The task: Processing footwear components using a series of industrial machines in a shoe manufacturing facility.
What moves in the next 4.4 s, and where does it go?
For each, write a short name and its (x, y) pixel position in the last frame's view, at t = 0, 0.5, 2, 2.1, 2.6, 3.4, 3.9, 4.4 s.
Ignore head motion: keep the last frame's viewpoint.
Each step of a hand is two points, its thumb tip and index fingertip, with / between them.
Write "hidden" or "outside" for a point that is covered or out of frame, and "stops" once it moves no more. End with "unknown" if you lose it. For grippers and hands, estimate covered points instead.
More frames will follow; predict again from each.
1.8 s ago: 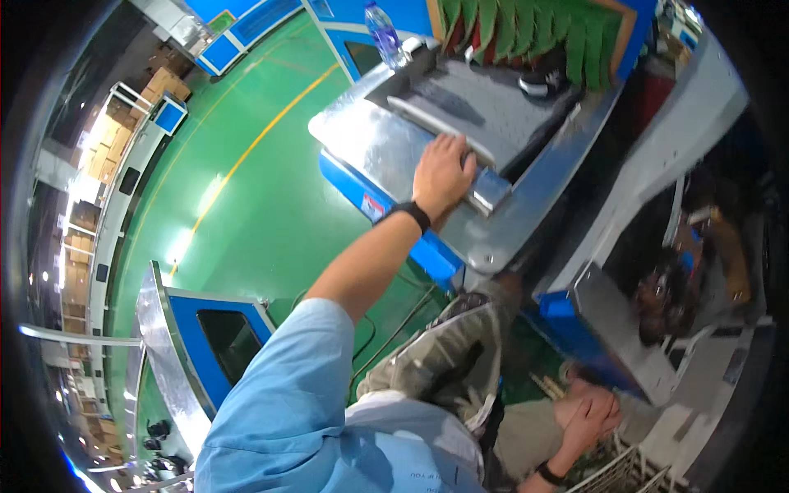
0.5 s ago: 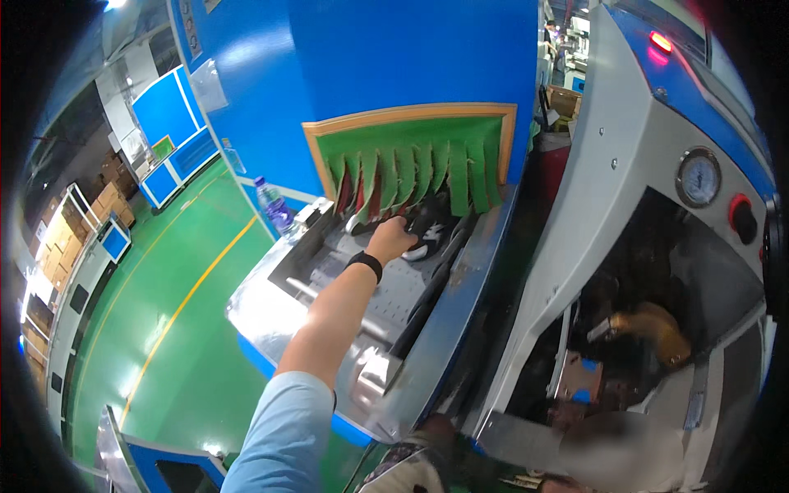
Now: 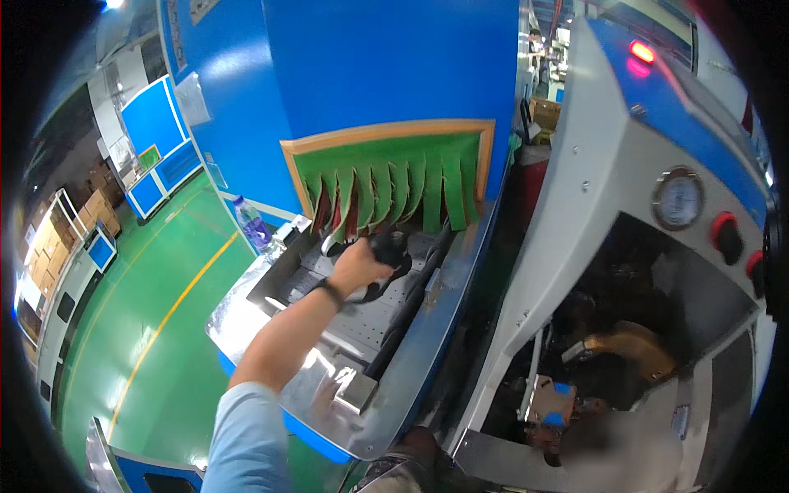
black sneaker with white trim: (385, 261) outside (629, 423) (627, 426) (623, 430) outside (370, 466) (276, 336)
green shoe last: hidden outside hidden hidden hidden (633, 456) hidden hidden
left hand: (389, 271)/(372, 254) outside outside outside outside outside outside (257, 344)/(251, 344)
right hand: outside outside (622, 394)/(656, 339) (621, 392)/(654, 340) (622, 427)/(678, 362) (630, 489)/(632, 437) unknown

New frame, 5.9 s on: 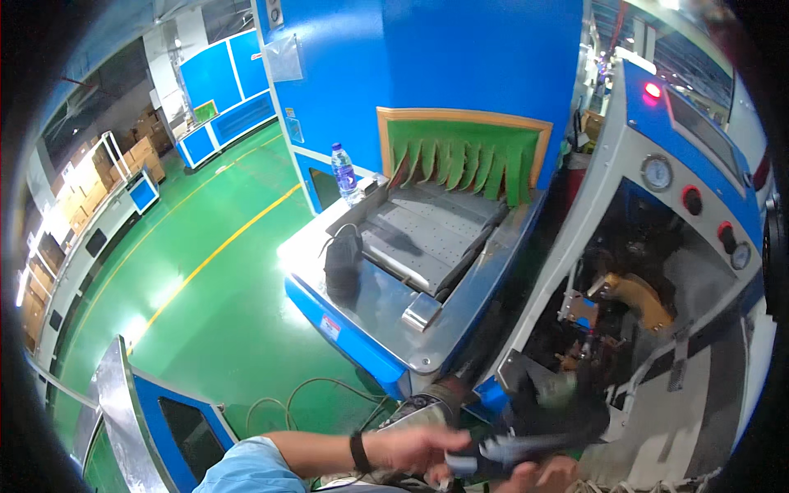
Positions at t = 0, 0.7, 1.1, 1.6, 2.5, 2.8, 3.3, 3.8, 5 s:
black sneaker with white trim: (343, 265) (343, 265) (343, 265) (343, 265) (343, 265) (350, 271) (362, 282) (375, 294) outside
black sneaker with white trim: (533, 431) (609, 445) (648, 352) (637, 347) (519, 473) outside (499, 490) (391, 248) outside
green shoe last: (555, 389) (596, 412) hidden hidden (630, 360) (644, 373) hidden hidden hidden
left hand: (459, 426)/(468, 445) outside (578, 404)/(575, 416) (574, 389)/(577, 401) (522, 458)/(523, 463) outside/(480, 484) (443, 464)/(454, 456) (349, 289)/(348, 277) (91, 409)/(95, 415)
right hand: (516, 457)/(539, 437) (598, 456)/(620, 421) (646, 355)/(668, 310) (646, 329)/(666, 301) (560, 485)/(594, 448) (643, 389)/(647, 362) unknown

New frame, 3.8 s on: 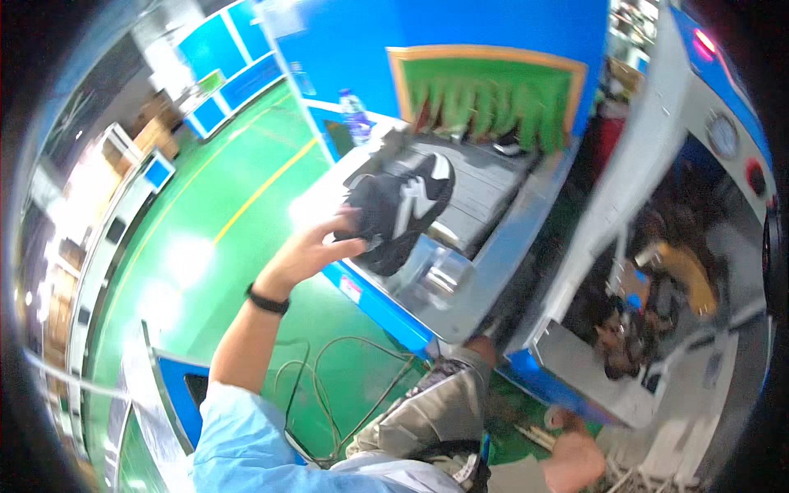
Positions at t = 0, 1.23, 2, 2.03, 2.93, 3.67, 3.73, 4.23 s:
black sneaker with white trim: (386, 256) outside outside outside hidden hidden hidden hidden
black sneaker with white trim: (401, 203) (148, 492) (148, 492) (148, 492) hidden hidden hidden hidden
left hand: (356, 253)/(354, 239) (114, 411)/(119, 415) (405, 263)/(386, 236) (405, 262)/(386, 235) (413, 116)/(440, 118) (343, 63)/(366, 43) (353, 52)/(375, 35) (443, 5)/(428, 20)
right hand: outside (579, 413)/(584, 406) (586, 445)/(599, 436) (587, 445)/(600, 436) (323, 471)/(307, 460) (331, 464)/(329, 460) (329, 464)/(328, 458) (418, 438)/(412, 423)

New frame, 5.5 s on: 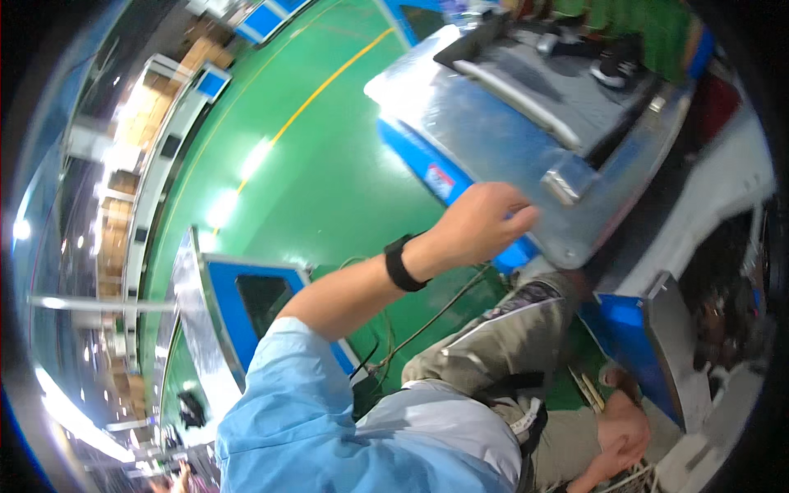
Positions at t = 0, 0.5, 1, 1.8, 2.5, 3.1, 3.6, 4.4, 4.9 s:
black sneaker with white trim: (618, 63) (618, 63) (618, 63) (619, 56) (620, 51) (590, 116) (616, 415) hidden hidden
right hand: (630, 431)/(649, 433) (627, 418)/(649, 413) (521, 389)/(515, 359) (528, 351)/(526, 355) (640, 412)/(656, 411) (623, 396)/(636, 383) (561, 431)/(641, 434) unknown

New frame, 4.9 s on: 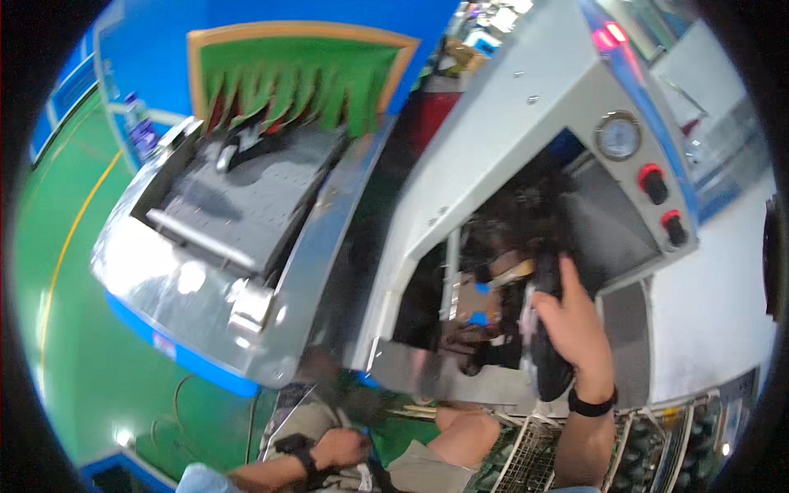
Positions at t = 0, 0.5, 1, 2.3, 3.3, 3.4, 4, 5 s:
black sneaker with white trim: (549, 323) (554, 329) (412, 477) (395, 464) (395, 464) (396, 470) (382, 489) outside
green shoe last: (525, 295) (523, 281) (526, 340) hidden hidden hidden hidden hidden
left hand: (370, 449)/(358, 447) (359, 429)/(359, 437) (410, 462)/(416, 465) outside/(378, 485) (391, 492)/(390, 480) (391, 490)/(389, 478) outside/(393, 479) outside
right hand: (539, 296)/(565, 258) (548, 332)/(589, 285) outside/(468, 472) outside (401, 469)/(403, 462) (402, 469)/(403, 461) (401, 475)/(399, 470) outside

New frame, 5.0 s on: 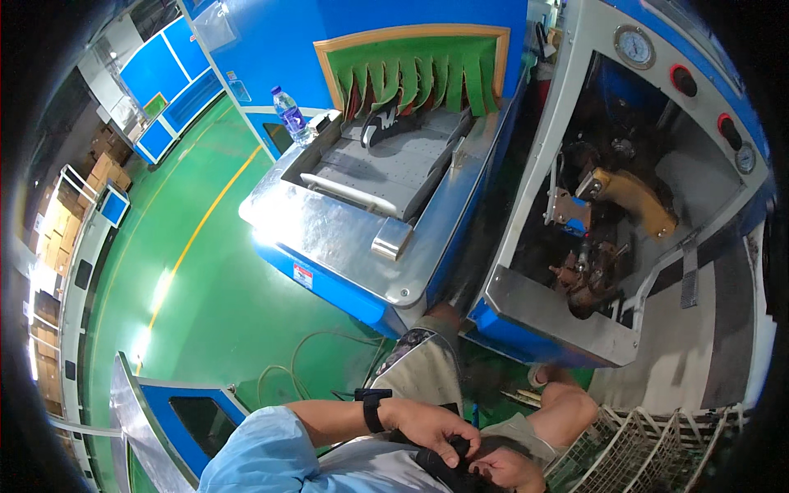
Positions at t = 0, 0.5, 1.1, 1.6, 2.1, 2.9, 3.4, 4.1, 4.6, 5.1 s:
black sneaker with white trim: (462, 466) (444, 442) (298, 211) (298, 228) stops
black sneaker with white trim: (388, 124) (388, 124) (388, 124) (377, 135) (372, 112) (502, 427) (606, 397) (665, 285) (641, 271) (650, 248)
green shoe last: hidden hidden hidden hidden hidden (483, 396) (566, 387) (634, 250) hidden hidden
left hand: (454, 467)/(467, 459) (411, 407)/(411, 402) (288, 220)/(273, 217) (384, 139)/(363, 138) (349, 116)/(332, 121) (486, 447)/(504, 400) (535, 433)/(527, 435) (570, 340)/(569, 350) (571, 300)/(578, 311) (561, 343)/(562, 358)
right hand: (474, 464)/(476, 465) (532, 430)/(519, 428) (565, 413)/(567, 413) (580, 388)/(581, 401) (566, 388)/(567, 389) (522, 429)/(527, 394) (622, 420)/(641, 344) (665, 278)/(686, 227) (636, 239)/(659, 194) (643, 238)/(675, 194)

